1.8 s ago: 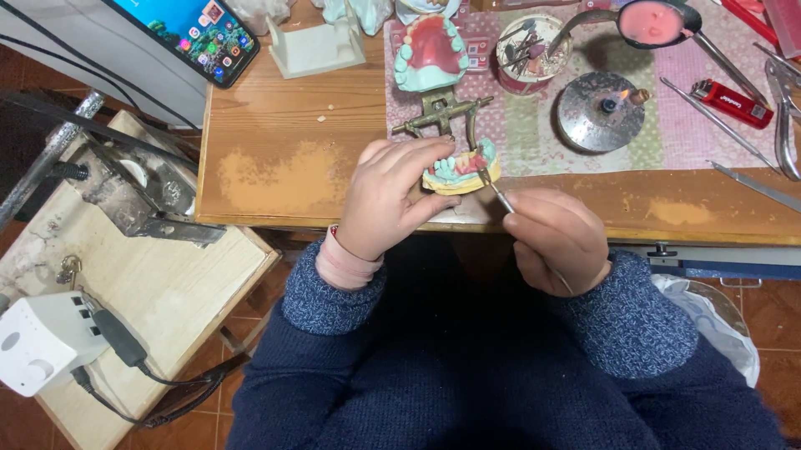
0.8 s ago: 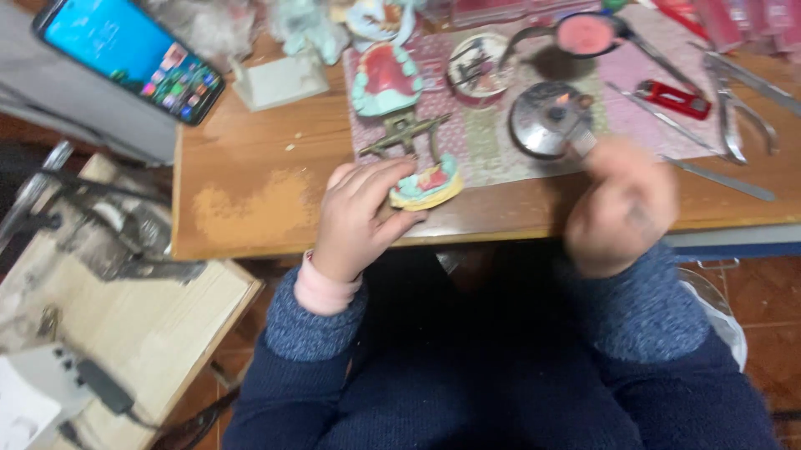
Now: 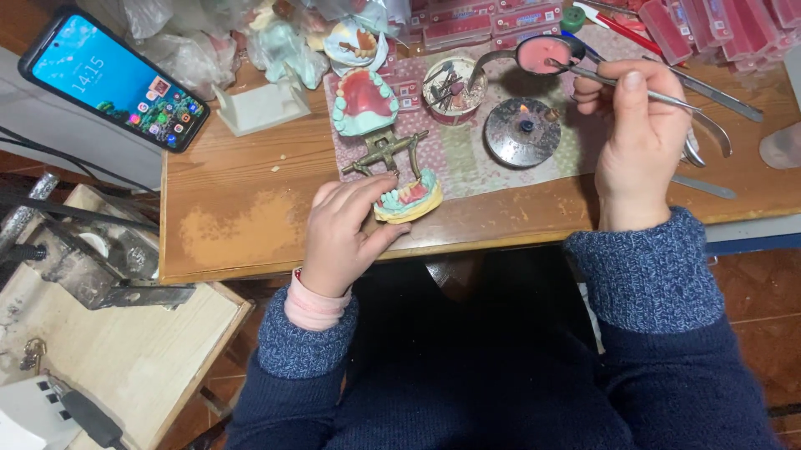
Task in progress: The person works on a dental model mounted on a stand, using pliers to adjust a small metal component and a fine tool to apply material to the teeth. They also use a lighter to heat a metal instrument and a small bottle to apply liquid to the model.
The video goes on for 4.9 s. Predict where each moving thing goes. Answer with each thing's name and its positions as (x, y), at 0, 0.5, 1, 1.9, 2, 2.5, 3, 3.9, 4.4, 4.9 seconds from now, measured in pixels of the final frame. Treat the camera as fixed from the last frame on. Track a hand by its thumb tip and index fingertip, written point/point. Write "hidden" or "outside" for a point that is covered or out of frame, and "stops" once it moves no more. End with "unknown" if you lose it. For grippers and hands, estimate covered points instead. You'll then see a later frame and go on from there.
metal wax spatula: (626, 86) (610, 120) (489, 223) (452, 244) (449, 243) (459, 242) (655, 100) (611, 147) (574, 179) (574, 179)
left hand: (410, 227)/(391, 180) (408, 227)/(391, 180) (406, 227)/(389, 181) (404, 227)/(387, 183) (405, 226)/(388, 182) (405, 226)/(387, 182) (411, 225)/(393, 182) (339, 236)/(315, 207) (341, 236)/(335, 237) (382, 261)/(371, 258)
right hand: (633, 80)/(608, 80) (631, 98)/(603, 117) (500, 237)/(485, 213) (454, 258)/(446, 237) (451, 259)/(441, 236) (462, 258)/(453, 236) (656, 87)/(633, 88) (601, 149)/(600, 143) (496, 166)/(507, 139) (482, 157)/(498, 139)

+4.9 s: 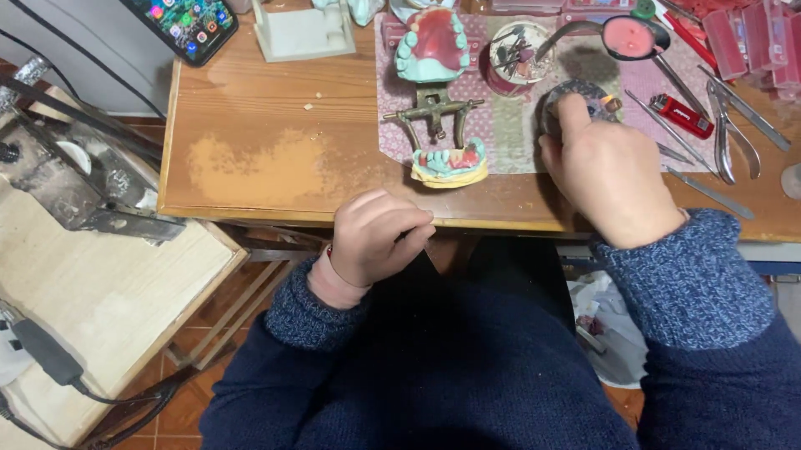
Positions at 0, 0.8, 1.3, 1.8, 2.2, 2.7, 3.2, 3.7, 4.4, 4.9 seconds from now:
left hand: (431, 225)/(423, 219) (425, 219)/(418, 215) (408, 223)/(403, 218) (299, 153)/(295, 151) (312, 147)/(304, 150) (317, 146)/(314, 145) (311, 145)/(311, 132) (311, 138)/(311, 134) (463, 154)/(466, 138) (481, 148)/(491, 126)
right hand: (546, 137)/(570, 120) (710, 57)/(733, 75) (675, 5)/outside unknown

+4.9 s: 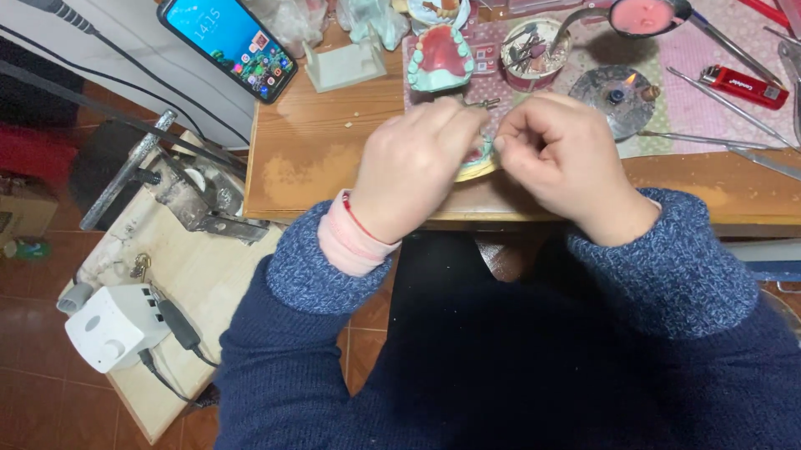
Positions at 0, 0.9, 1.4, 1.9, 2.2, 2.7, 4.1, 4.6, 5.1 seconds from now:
articulator with dental models: (451, 100) (456, 113) (462, 111) (461, 112) (460, 111) (462, 113) (458, 114) (440, 123) (440, 123)
left hand: (470, 143)/(473, 121) (482, 187)/(479, 149) (484, 189)/(480, 150) (484, 191)/(479, 154) (482, 188)/(478, 154) (480, 192)/(475, 148) (468, 192)/(448, 144) (317, 139)/(301, 148) (344, 134)/(341, 129)
right hand: (500, 145)/(511, 138) (494, 152)/(496, 158) (495, 141)/(482, 140) (489, 149)/(478, 144) (486, 150)/(482, 143) (493, 141)/(477, 139) (493, 175)/(475, 152) (554, 159)/(567, 165) (544, 140)/(552, 170)

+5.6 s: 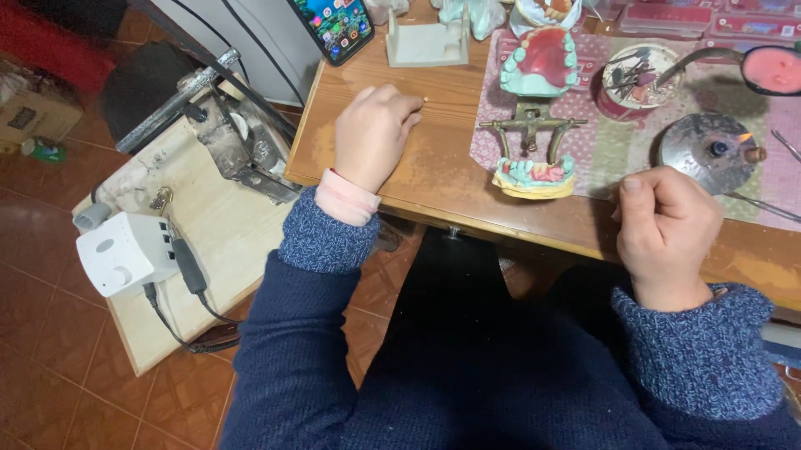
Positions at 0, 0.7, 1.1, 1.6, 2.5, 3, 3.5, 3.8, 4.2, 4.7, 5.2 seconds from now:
left hand: (418, 116)/(419, 105) (522, 176)/(526, 166) (519, 156)/(523, 105) (530, 193)/(512, 109) (530, 186)/(514, 109) (533, 184)/(516, 109) (533, 183)/(519, 107) (530, 182)/(519, 108) (531, 180)/(519, 107) (530, 185)/(516, 112) (538, 186)/(518, 110)
right hand: (633, 172)/(625, 200) (540, 197)/(548, 176) (585, 131)/(586, 124) (552, 154)/(554, 156) (569, 131)/(559, 130) (561, 162)/(553, 157) (562, 161)/(558, 155) (560, 161)/(560, 156) (558, 162)/(561, 158) (575, 149)/(556, 147) (563, 162)/(556, 159)

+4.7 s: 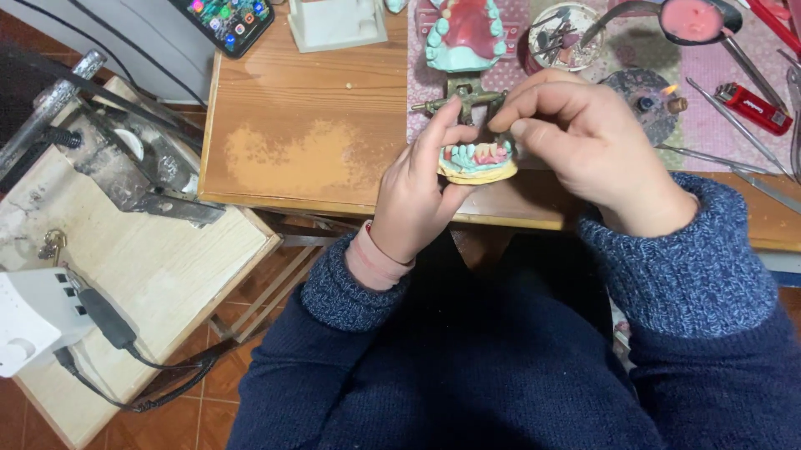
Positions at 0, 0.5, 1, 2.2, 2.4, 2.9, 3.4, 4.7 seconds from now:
metal wax spatula: (718, 162) (718, 162) (718, 162) (718, 162) (718, 162) (725, 175) (758, 178) outside
articulator with dental models: (467, 99) (472, 96) (467, 96) (480, 98) (491, 98) (491, 106) (489, 107) (511, 95)
left hand: (478, 173)/(452, 99) (486, 173)/(454, 96) (481, 174)/(450, 97) (494, 190)/(455, 98) (494, 196)/(469, 105) (491, 188)/(493, 143) (491, 187)/(493, 145) (509, 183)/(514, 141)
right hand: (518, 132)/(499, 131) (508, 147)/(501, 144) (496, 159)/(495, 150) (631, 88)/(617, 80) (778, 102)/(771, 110) (739, 194)/(738, 200) (750, 192)/(743, 181) outside/(779, 118)

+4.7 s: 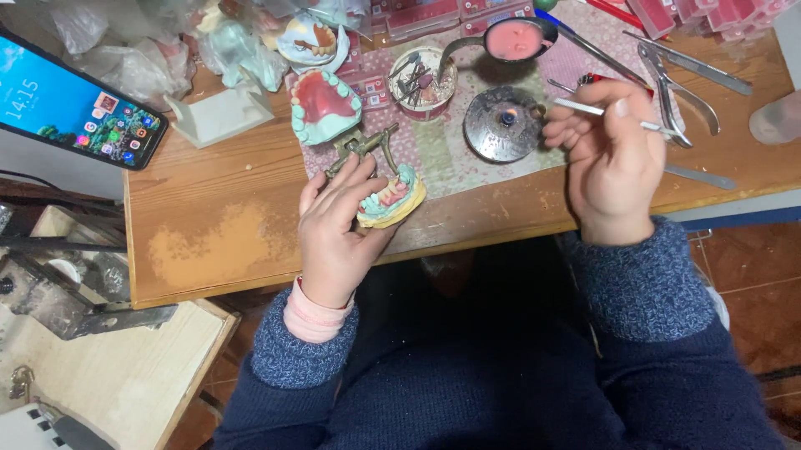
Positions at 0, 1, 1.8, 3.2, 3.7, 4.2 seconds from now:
metal wax spatula: (613, 115) (606, 68) (607, 76) (590, 119) stops
right hand: (626, 98)/(590, 102) (634, 59)/(600, 63) (629, 65)/(600, 70) (625, 97)/(581, 112) (626, 97)/(584, 118) (630, 100)/(587, 117)

